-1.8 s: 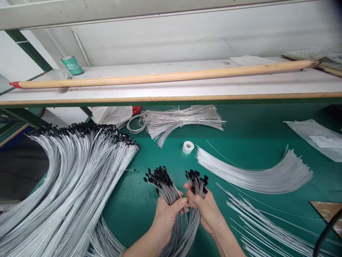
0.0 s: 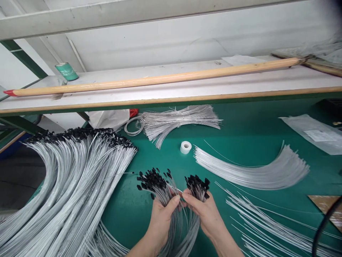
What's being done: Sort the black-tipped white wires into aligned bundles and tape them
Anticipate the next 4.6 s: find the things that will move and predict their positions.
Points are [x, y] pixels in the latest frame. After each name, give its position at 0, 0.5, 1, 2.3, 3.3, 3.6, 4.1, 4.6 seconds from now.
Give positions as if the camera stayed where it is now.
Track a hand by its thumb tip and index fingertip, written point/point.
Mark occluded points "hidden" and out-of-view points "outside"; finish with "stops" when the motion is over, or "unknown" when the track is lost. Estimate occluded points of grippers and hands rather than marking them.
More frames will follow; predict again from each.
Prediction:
bundle of black-tipped white wires: [164, 195] [163, 195] [162, 192] [155, 181] [156, 180] [159, 179] [155, 180] [155, 180]
bundle of black-tipped white wires: [198, 193] [201, 192] [201, 188] [189, 171] [184, 173] [179, 173] [184, 172] [185, 172]
left hand: [179, 195]/[182, 190] [178, 195]/[180, 189] [175, 190]/[179, 191] [168, 177]/[170, 179] [168, 178]/[170, 176] [171, 176]/[172, 179] [168, 176]/[170, 174] [168, 177]/[169, 176]
right hand: [183, 190]/[186, 194] [186, 189]/[190, 192] [185, 185]/[186, 183] [179, 169]/[180, 174] [174, 170]/[176, 174] [165, 174]/[168, 171] [169, 171]/[171, 168] [170, 171]/[174, 168]

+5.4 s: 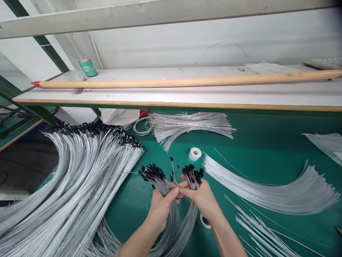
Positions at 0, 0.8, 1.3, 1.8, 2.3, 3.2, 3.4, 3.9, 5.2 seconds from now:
bundle of black-tipped white wires: [163, 187] [166, 190] [162, 190] [163, 192] [167, 190] [166, 175] [166, 174] [166, 175] [157, 180]
bundle of black-tipped white wires: [193, 183] [191, 184] [194, 184] [194, 183] [193, 183] [182, 171] [182, 171] [183, 171] [187, 175]
left hand: [178, 186]/[176, 188] [183, 191]/[181, 194] [179, 190]/[176, 191] [181, 193]/[178, 194] [184, 192]/[181, 193] [180, 178]/[179, 175] [176, 176]/[175, 172] [178, 180]/[177, 178] [172, 182]/[170, 185]
right hand: [179, 188]/[180, 182] [178, 182]/[182, 185] [180, 184]/[182, 183] [184, 181]/[184, 182] [183, 182]/[182, 185] [171, 173]/[174, 168] [172, 173]/[173, 170] [172, 175]/[175, 175] [176, 175]/[178, 175]

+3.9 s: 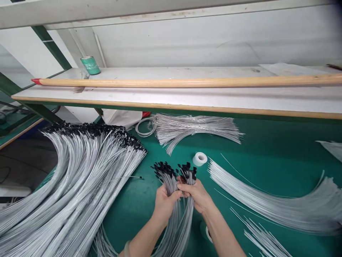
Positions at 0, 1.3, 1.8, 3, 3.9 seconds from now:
bundle of black-tipped white wires: [170, 183] [160, 189] [163, 187] [165, 183] [165, 183]
bundle of black-tipped white wires: [189, 180] [193, 185] [187, 184] [190, 179] [190, 179]
left hand: [183, 190]/[182, 187] [177, 192]/[174, 195] [178, 189]/[176, 193] [176, 183]/[180, 193] [175, 184]/[177, 184]

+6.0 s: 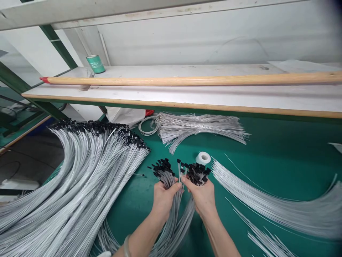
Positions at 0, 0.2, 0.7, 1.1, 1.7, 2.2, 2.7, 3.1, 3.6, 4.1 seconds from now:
bundle of black-tipped white wires: [198, 180] [198, 179] [195, 178] [194, 179] [194, 178] [194, 180] [196, 180] [196, 179] [195, 178] [190, 177]
left hand: [182, 182]/[178, 180] [180, 181]/[177, 181] [183, 184]/[183, 183] [177, 181]/[180, 182] [181, 181]/[185, 191] [184, 185]/[186, 185] [185, 185]/[184, 181] [180, 184]/[180, 185] [178, 182]/[178, 182] [181, 182]/[182, 179]
right hand: [183, 175]/[187, 175] [185, 176]/[188, 174] [180, 176]/[184, 176] [183, 176]/[186, 179] [184, 172]/[187, 179] [180, 179]/[183, 178] [182, 180]/[186, 177] [186, 178]/[188, 176] [184, 177]/[186, 175] [177, 178]/[180, 175]

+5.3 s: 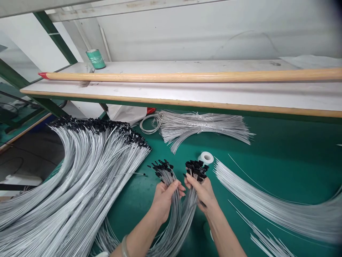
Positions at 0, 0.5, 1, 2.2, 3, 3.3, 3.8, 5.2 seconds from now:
left hand: [179, 178]/[182, 185] [178, 179]/[181, 182] [181, 180]/[183, 182] [187, 185]/[185, 186] [181, 181]/[182, 182] [183, 183]/[183, 184] [180, 181]/[181, 182] [179, 179]/[179, 178]
right hand: [186, 172]/[189, 182] [188, 170]/[192, 182] [179, 178]/[182, 176] [179, 178]/[183, 175] [183, 175]/[183, 173] [178, 179]/[183, 177] [180, 177]/[184, 177] [185, 174]/[188, 176]

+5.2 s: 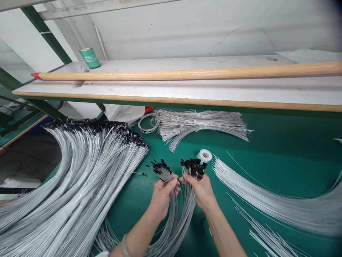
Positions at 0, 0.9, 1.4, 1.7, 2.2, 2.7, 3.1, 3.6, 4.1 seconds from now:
bundle of black-tipped white wires: [167, 178] [167, 178] [166, 174] [166, 169] [170, 171] [168, 171] stops
bundle of black-tipped white wires: [192, 175] [189, 175] [185, 170] stops
left hand: [177, 178]/[178, 177] [179, 180]/[179, 179] [173, 174]/[171, 175] [172, 170]/[175, 173] [176, 174]/[177, 176] [175, 174]/[176, 173] stops
right hand: [183, 173]/[186, 174] [177, 179]/[183, 175] [178, 169]/[181, 169] [174, 170]/[177, 169] [173, 169]/[178, 172] [175, 168]/[177, 170] [176, 168]/[178, 168] [177, 170]/[177, 169] [176, 171]/[179, 172]

